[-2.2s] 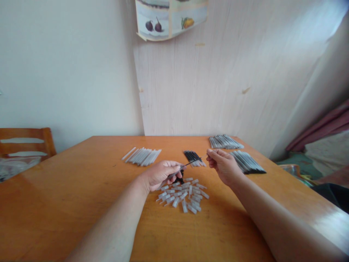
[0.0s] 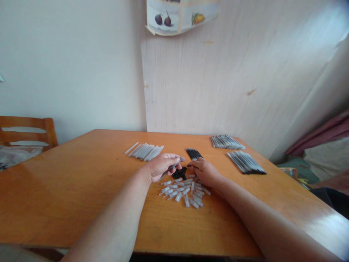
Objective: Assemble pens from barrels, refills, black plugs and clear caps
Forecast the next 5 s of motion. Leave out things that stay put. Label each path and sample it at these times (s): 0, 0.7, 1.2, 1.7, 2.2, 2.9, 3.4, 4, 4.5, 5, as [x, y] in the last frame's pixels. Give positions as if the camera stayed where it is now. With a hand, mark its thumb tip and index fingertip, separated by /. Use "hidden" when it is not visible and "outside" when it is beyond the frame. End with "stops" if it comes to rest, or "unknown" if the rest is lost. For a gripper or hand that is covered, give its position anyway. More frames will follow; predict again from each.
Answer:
translucent pen barrel: [171, 167] [172, 167] [173, 168] [175, 171] [176, 172] [177, 172] [177, 172] [178, 173] [182, 169] [182, 169]
left hand: [181, 160]/[185, 162] [182, 161]/[185, 163] [182, 161]/[185, 165] [186, 167]/[187, 170] [188, 168]/[187, 175] [190, 169]/[187, 176] [190, 169]/[187, 176] [192, 170]/[188, 177] [195, 173]/[191, 177] [194, 170]/[191, 176]
right hand: [195, 168]/[187, 166] [192, 168]/[190, 168] [197, 168]/[195, 169] [195, 165]/[194, 163] [193, 167]/[193, 165] [192, 168]/[192, 166] [192, 169]/[191, 166] [193, 168]/[193, 171] [194, 164]/[200, 175] [195, 165]/[198, 170]

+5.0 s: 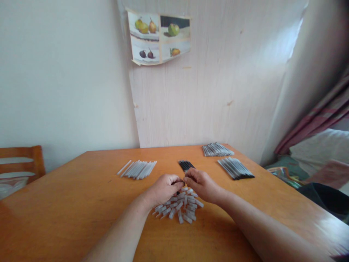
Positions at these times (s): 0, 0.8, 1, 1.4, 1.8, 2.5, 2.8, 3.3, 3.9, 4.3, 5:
translucent pen barrel: [174, 184] [174, 184] [174, 183] [174, 185] [174, 183] [175, 183] [175, 182] [179, 180] [181, 177] stops
left hand: [185, 184]/[183, 190] [184, 184]/[183, 190] [185, 184]/[182, 191] [184, 185]/[182, 192] [184, 184]/[183, 190] [183, 183]/[183, 188] [184, 183]/[184, 186] [182, 181]/[180, 188] [182, 178]/[182, 185] stops
right hand: [185, 179]/[189, 184] [185, 180]/[190, 186] [185, 178]/[190, 187] [185, 179]/[190, 186] [186, 179]/[191, 186] [187, 178]/[190, 186] [187, 180]/[189, 186] [189, 176]/[191, 181] [191, 170]/[190, 173] [189, 172]/[191, 176] [192, 168]/[193, 173]

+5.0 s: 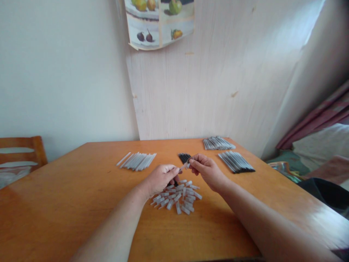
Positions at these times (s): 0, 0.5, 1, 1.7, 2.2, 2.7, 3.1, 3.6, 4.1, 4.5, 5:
translucent pen barrel: [181, 170] [181, 171] [181, 171] [170, 161] [169, 160] [166, 159] [160, 156] [164, 158] [167, 160] stops
small black plug: hidden hidden hidden [174, 147] [173, 145] [169, 144] [150, 146] [152, 148] [156, 151] stops
left hand: [181, 170]/[182, 177] [181, 174]/[181, 179] [182, 175]/[181, 180] [174, 163]/[173, 166] [173, 162]/[172, 164] [170, 159]/[169, 161] [167, 156]/[163, 158] [170, 158]/[167, 160] [173, 160]/[170, 161] [173, 160]/[170, 162] [176, 161]/[172, 163]
right hand: [191, 161]/[192, 166] [192, 160]/[194, 166] [192, 161]/[194, 166] [187, 181]/[187, 181] [185, 181]/[186, 183] [186, 177]/[188, 180] [180, 173]/[184, 178] [180, 171]/[182, 176] [180, 170]/[182, 174] [180, 171]/[182, 174] [182, 171]/[183, 175]

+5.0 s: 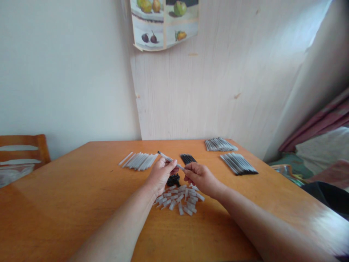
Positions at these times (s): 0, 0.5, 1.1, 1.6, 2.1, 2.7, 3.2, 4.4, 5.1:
translucent pen barrel: [171, 162] [172, 161] [172, 162] [172, 162] [172, 162] [174, 163] [188, 155] [176, 161] [186, 155]
small black plug: [159, 152] [159, 153] [159, 153] [158, 154] [158, 153] [160, 155] [176, 147] hidden hidden
clear pen cap: [184, 170] [185, 170] [184, 169] [185, 169] [186, 168] [188, 169] [199, 162] [166, 149] [176, 142]
left hand: [178, 161]/[174, 163] [178, 161]/[174, 163] [178, 161]/[174, 163] [177, 161]/[173, 162] [176, 161]/[174, 161] [174, 160]/[172, 160] [173, 161]/[169, 155] [179, 162]/[179, 163] [177, 159]/[174, 155]
right hand: [184, 172]/[185, 175] [186, 172]/[185, 175] [186, 172]/[185, 173] [188, 170]/[188, 171] [188, 170]/[189, 173] [189, 171]/[191, 172] [201, 163]/[203, 165] [185, 173]/[187, 176] [194, 166]/[196, 169]

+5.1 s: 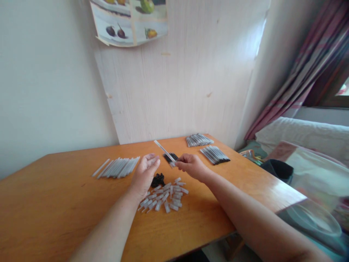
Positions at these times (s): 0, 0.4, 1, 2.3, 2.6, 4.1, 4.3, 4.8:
translucent pen barrel: [167, 154] [190, 143] hidden hidden hidden hidden hidden hidden
clear pen cap: [157, 143] [183, 134] hidden hidden hidden hidden hidden hidden
left hand: [159, 160]/[156, 157] [153, 159]/[148, 154] [152, 159]/[146, 153] [153, 160]/[148, 156] [153, 160]/[148, 157] [129, 159]/[127, 157] [129, 164]/[130, 164] [131, 171]/[129, 169]
right hand: [176, 164]/[179, 167] [197, 151]/[200, 155] [215, 159]/[217, 160] [218, 158]/[219, 160] [216, 161]/[217, 161] [207, 155]/[209, 159] [206, 156]/[208, 161] [205, 157]/[207, 161]

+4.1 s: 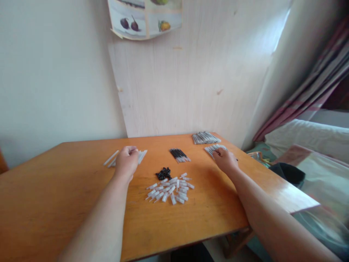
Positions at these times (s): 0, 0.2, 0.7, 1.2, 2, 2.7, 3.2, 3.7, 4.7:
translucent pen barrel: hidden hidden hidden hidden [144, 154] [144, 149] [138, 154] [138, 149] [141, 150]
left hand: [138, 151]/[136, 149] [137, 156]/[138, 156] [139, 163]/[137, 161] [140, 164]/[139, 163] [139, 159]/[138, 159] [141, 150]/[140, 147] [132, 145]/[134, 145] [141, 145]/[143, 146] [145, 147]/[147, 149]
right hand: [214, 152]/[216, 157] [213, 153]/[214, 158] [211, 154]/[213, 158] [211, 155]/[213, 158] [211, 155]/[212, 159] [207, 157]/[209, 161] [202, 158]/[202, 161] [188, 159]/[187, 160] [183, 158]/[185, 160]

